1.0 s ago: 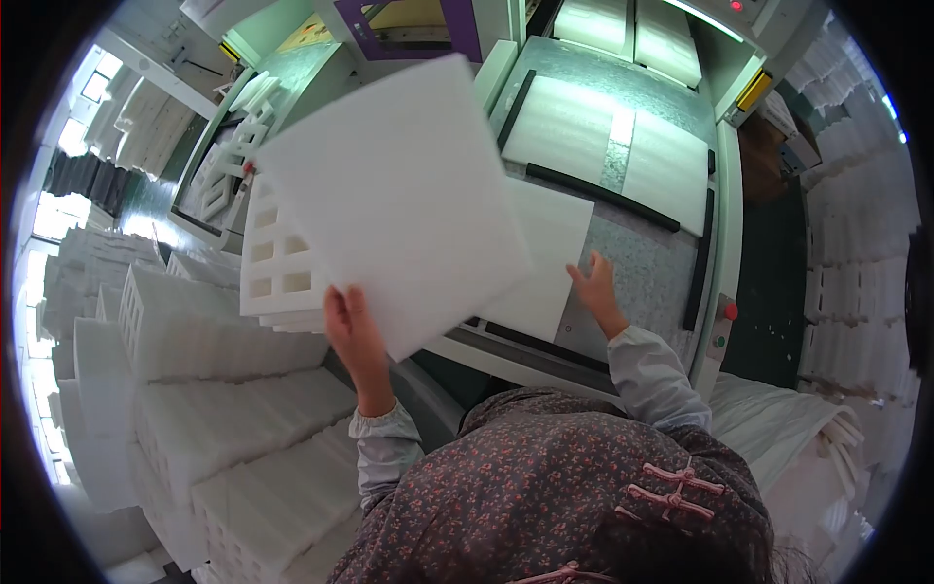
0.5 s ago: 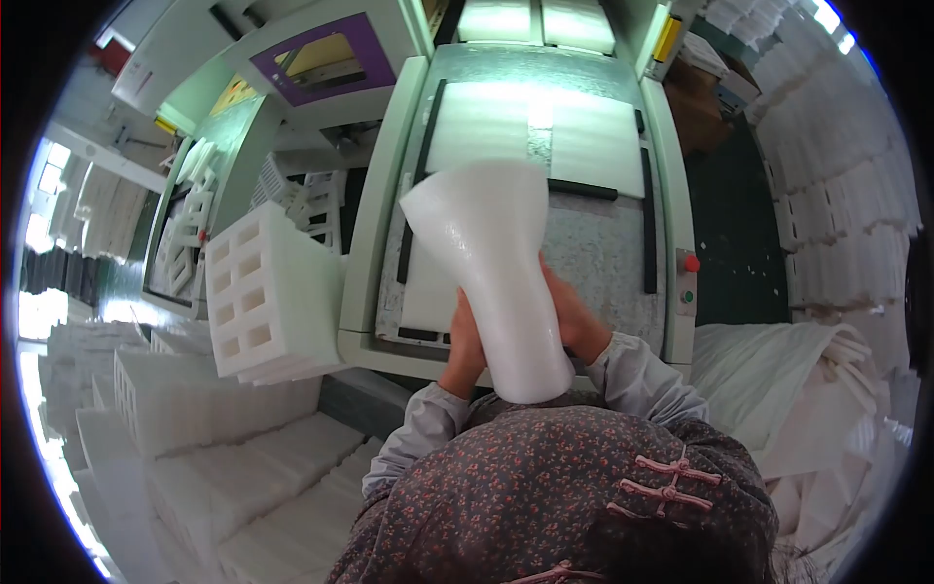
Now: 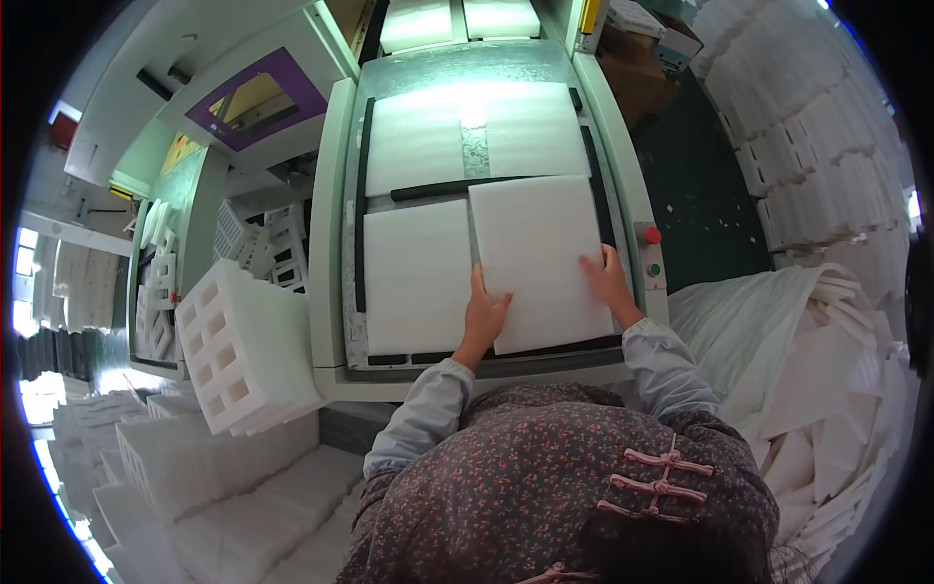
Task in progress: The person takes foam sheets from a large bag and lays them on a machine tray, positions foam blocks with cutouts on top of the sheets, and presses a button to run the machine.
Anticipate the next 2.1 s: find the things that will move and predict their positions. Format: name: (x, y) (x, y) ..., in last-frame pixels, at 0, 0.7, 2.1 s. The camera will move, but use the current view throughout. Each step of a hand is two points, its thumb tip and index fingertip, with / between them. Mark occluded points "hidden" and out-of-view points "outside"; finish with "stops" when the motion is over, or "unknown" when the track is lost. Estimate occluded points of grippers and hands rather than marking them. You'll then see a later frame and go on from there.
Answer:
white foam block with rectangular cutouts: (217, 350) (217, 350) (396, 134)
left hand: (507, 296)/(480, 266) (514, 295)/(494, 266) (405, 194)/(379, 168)
right hand: (586, 260)/(590, 254) (563, 316)/(567, 287) (453, 168)/(467, 154)

